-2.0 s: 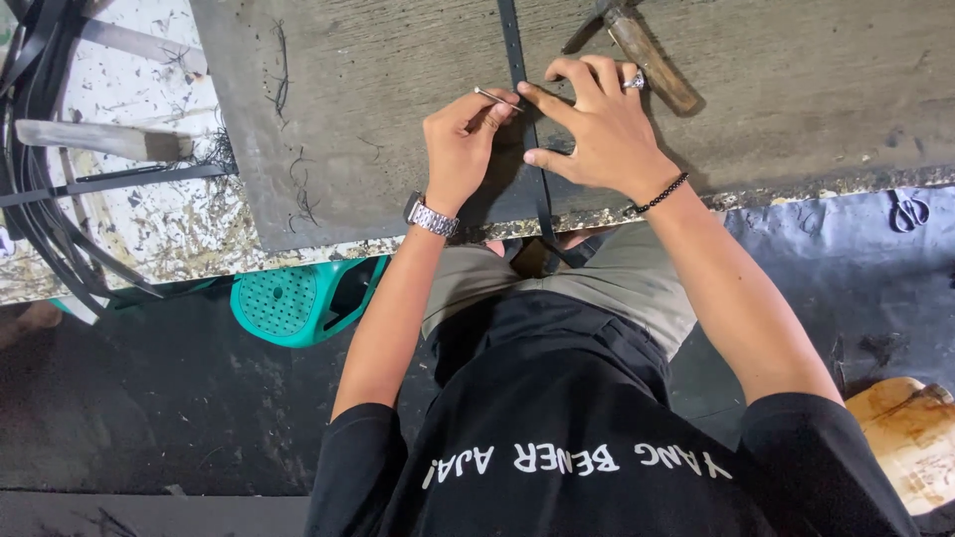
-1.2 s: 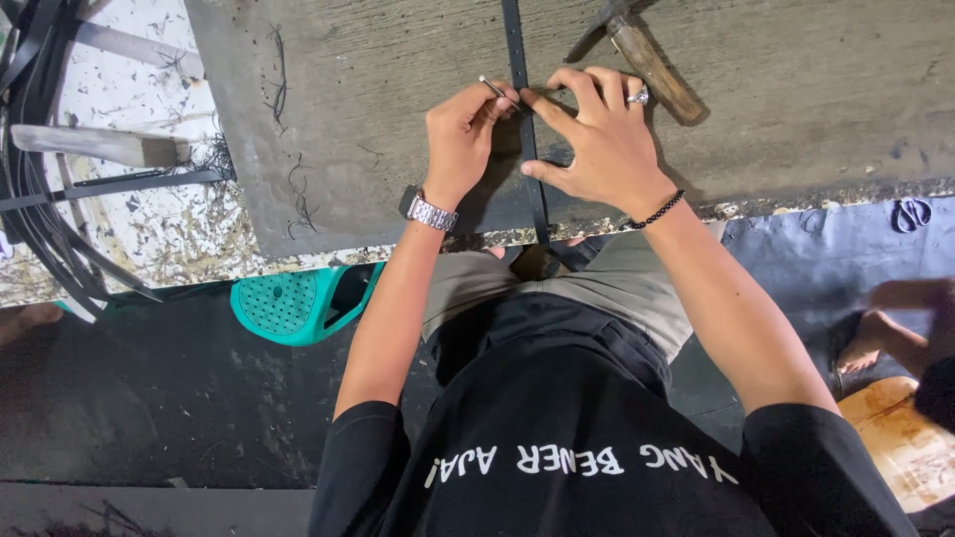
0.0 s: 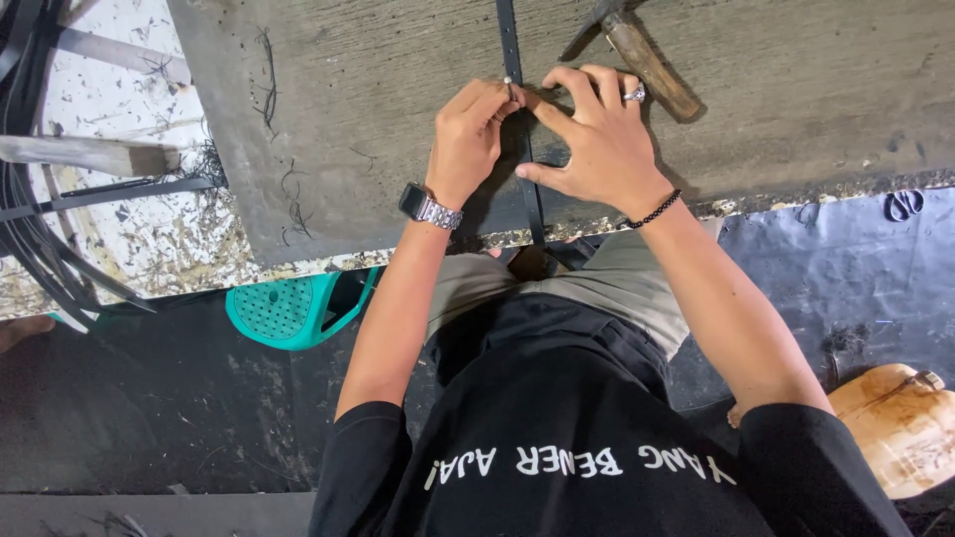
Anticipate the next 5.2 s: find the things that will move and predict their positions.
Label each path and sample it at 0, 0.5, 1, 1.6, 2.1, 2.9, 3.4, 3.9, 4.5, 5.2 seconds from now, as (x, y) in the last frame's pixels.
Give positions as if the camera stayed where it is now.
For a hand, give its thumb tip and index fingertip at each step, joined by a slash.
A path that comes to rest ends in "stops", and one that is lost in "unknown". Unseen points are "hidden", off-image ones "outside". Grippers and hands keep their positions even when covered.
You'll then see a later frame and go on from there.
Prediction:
hammer with wooden handle: (636, 52) (636, 52) (636, 52) (643, 40) (695, 133) (633, 50) stops
thin metal nail: (512, 90) (511, 92) (516, 94) (523, 94) (524, 97) (524, 102) (499, 70) (518, 146) (479, 134) (494, 170)
left hand: (502, 99)/(516, 106) (508, 102)/(516, 107) (510, 103)/(518, 107) (508, 107)/(518, 108) (513, 107)/(516, 117) (510, 108)/(522, 112) (507, 92)/(513, 95) (517, 151)/(520, 160) (494, 145)/(503, 154) (505, 173)/(508, 180)
right hand: (514, 170)/(533, 106) (514, 171)/(530, 106) (514, 170)/(525, 102) (645, 78)/(653, 88) (654, 193)/(652, 154) (555, 122)/(568, 79) (524, 166)/(524, 114) (520, 214)/(538, 151) (523, 227)/(528, 161) (520, 230)/(521, 153)

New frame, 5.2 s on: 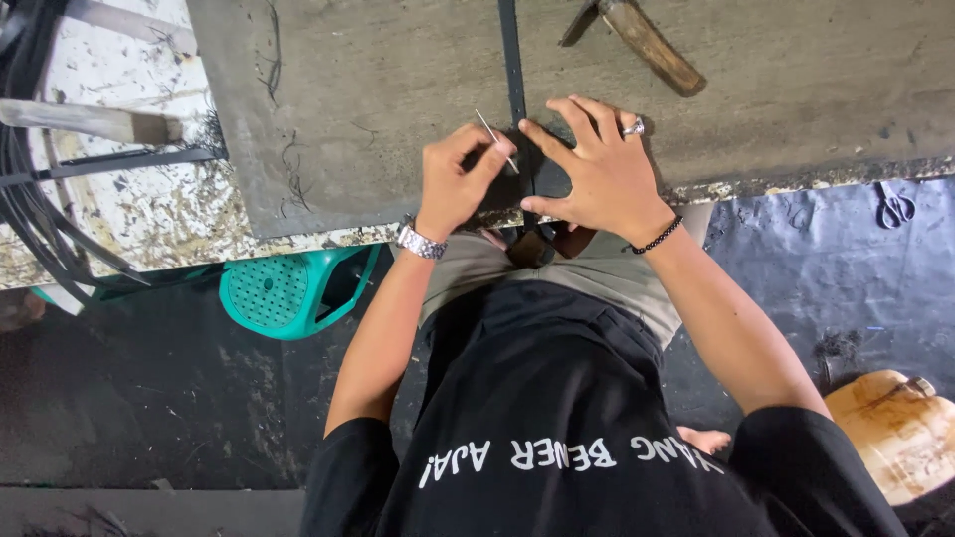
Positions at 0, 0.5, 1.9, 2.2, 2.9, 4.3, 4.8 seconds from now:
thin metal nail: (497, 140) (489, 135) (487, 105) (488, 110) (493, 106) (500, 105) (502, 104)
black strap with punched holes: (519, 116) (517, 118) (518, 89) stops
left hand: (507, 143)/(510, 151) (489, 132)/(503, 140) (489, 102)/(499, 106) (490, 105)/(498, 109) (500, 101)/(505, 113) (506, 104)/(504, 117) (512, 109)/(508, 119)
right hand: (520, 204)/(524, 126) (520, 202)/(522, 118) (522, 160)/(522, 93) (524, 153)/(521, 90) (521, 162)/(522, 91) stops

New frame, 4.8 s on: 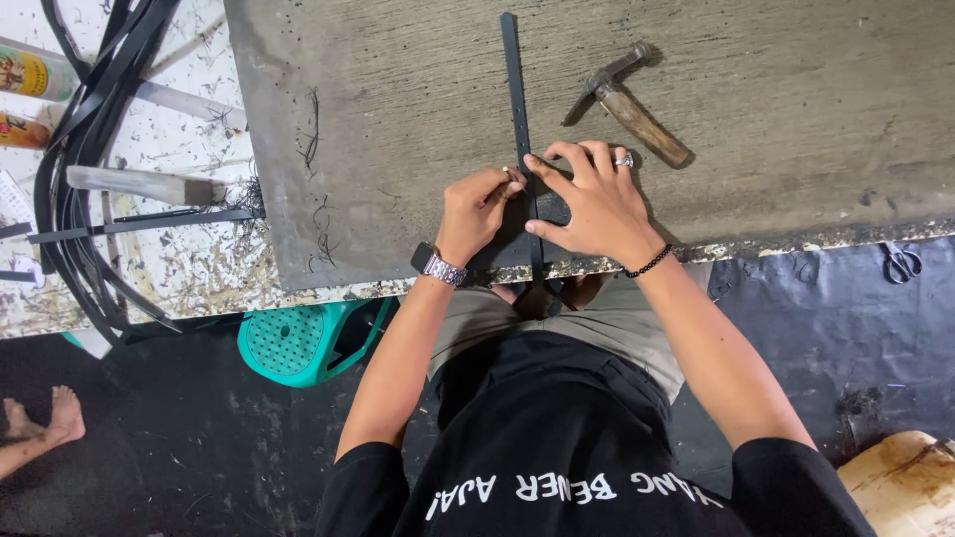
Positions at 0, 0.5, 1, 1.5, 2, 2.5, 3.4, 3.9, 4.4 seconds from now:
hammer with wooden handle: (627, 110) (627, 110) (627, 110) (627, 110) (629, 110) (600, 213) (620, 115) stops
thin metal nail: (512, 176) (523, 177) (522, 176) (524, 178) (532, 185) (534, 190) (535, 188) (524, 176) (500, 166)
right hand: (529, 226)/(526, 161) (532, 226)/(528, 161) (531, 226)/(530, 161) (531, 226)/(532, 161) (631, 139)/(660, 120) (596, 241)/(624, 246) (626, 142)/(648, 123) (531, 221)/(540, 186) (529, 222)/(538, 185)

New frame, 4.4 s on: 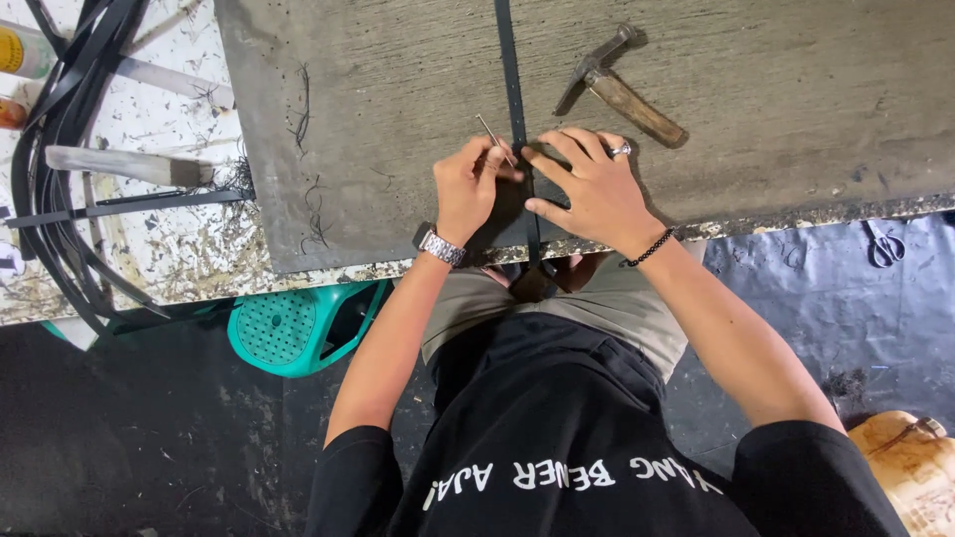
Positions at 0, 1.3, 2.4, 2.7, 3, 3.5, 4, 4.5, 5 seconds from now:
thin metal nail: (495, 140) (494, 136) (499, 137) (500, 137) (503, 139) (518, 143) (509, 137) (513, 143) (513, 145)
left hand: (498, 148)/(510, 158) (500, 141)/(505, 141) (505, 147)/(510, 145) (509, 146)/(512, 144) (510, 149)/(515, 145) (518, 154)/(517, 158) (513, 149)/(518, 152) (510, 152)/(515, 161) (504, 153)/(518, 158)
right hand: (525, 198)/(534, 161) (515, 192)/(527, 148) (515, 190)/(536, 153) (516, 191)/(535, 153) (517, 192)/(534, 152) (520, 192)/(535, 152) (520, 192)/(538, 155) (520, 193)/(528, 144) (625, 122)/(642, 99)

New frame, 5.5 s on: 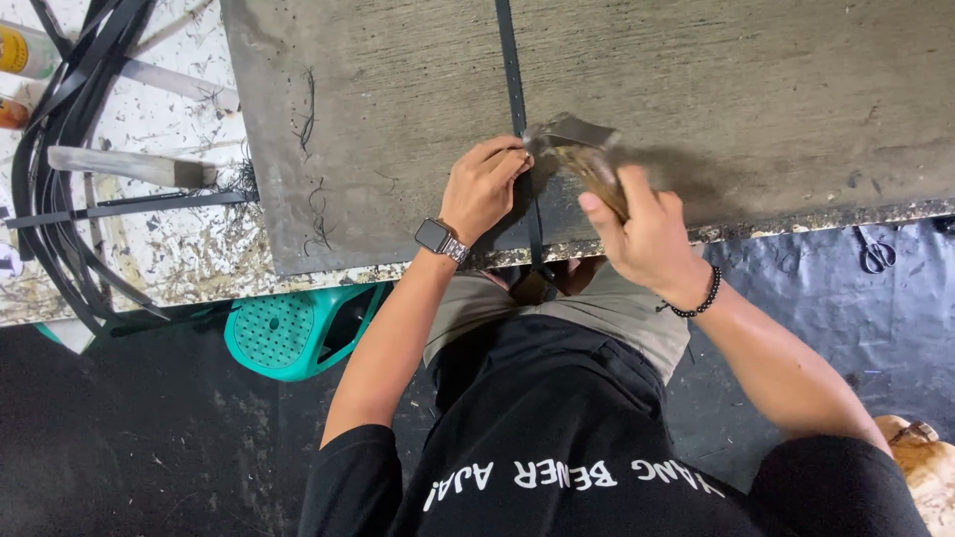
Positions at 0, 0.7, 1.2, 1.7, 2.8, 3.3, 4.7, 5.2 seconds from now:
hammer with wooden handle: (591, 169) (639, 148) (618, 113) stops
thin metal nail: (527, 155) (526, 157) (528, 155) (513, 143) (480, 128) (499, 136) (515, 145) (518, 142)
left hand: (523, 161)/(522, 162) (524, 161)/(522, 161) (527, 162)/(528, 161) (518, 151)/(516, 165) (483, 130)/(497, 140) (505, 140)/(510, 139) (508, 149)/(518, 157) (505, 149)/(520, 155)
right hand: (579, 198)/(601, 195) (617, 180)/(646, 178) (538, 180)/(537, 145) (529, 189)/(539, 165) (519, 186)/(522, 129) (519, 185)/(524, 131) (522, 186)/(522, 127) (608, 132)/(617, 100)

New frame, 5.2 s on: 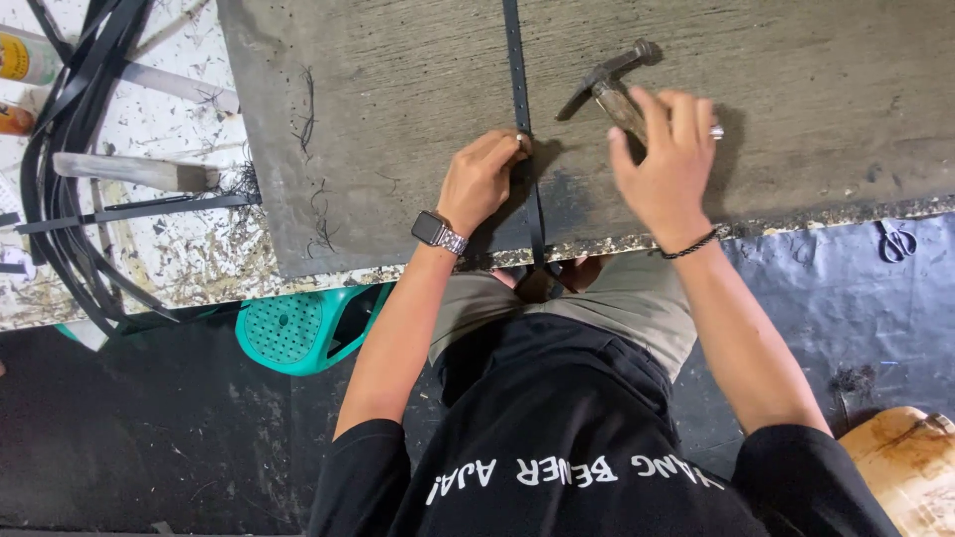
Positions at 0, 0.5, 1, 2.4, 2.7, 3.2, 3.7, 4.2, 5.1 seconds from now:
hammer with wooden handle: (618, 104) (619, 107) (619, 107) (621, 103) (632, 131) (577, 167) (772, 211) (625, 98) (615, 109)
thin metal nail: (521, 142) (517, 143) (513, 138) (520, 143) (526, 145) (525, 152) (531, 146) (530, 147) (467, 110)
left hand: (508, 148)/(523, 155) (516, 146)/(521, 161) (512, 146)/(524, 154) (501, 154)/(520, 159) (522, 151)/(523, 160) (534, 160)/(526, 161) (521, 150)/(520, 162) (527, 155)/(524, 163) (475, 114)/(491, 125)
right hand: (614, 129)/(623, 97) (533, 198)/(535, 179) (532, 199)/(533, 181) (625, 128)/(641, 101) (617, 157)/(621, 150) (576, 192)/(593, 171) (738, 194)/(695, 215) (618, 125)/(646, 102) (529, 189)/(528, 145)

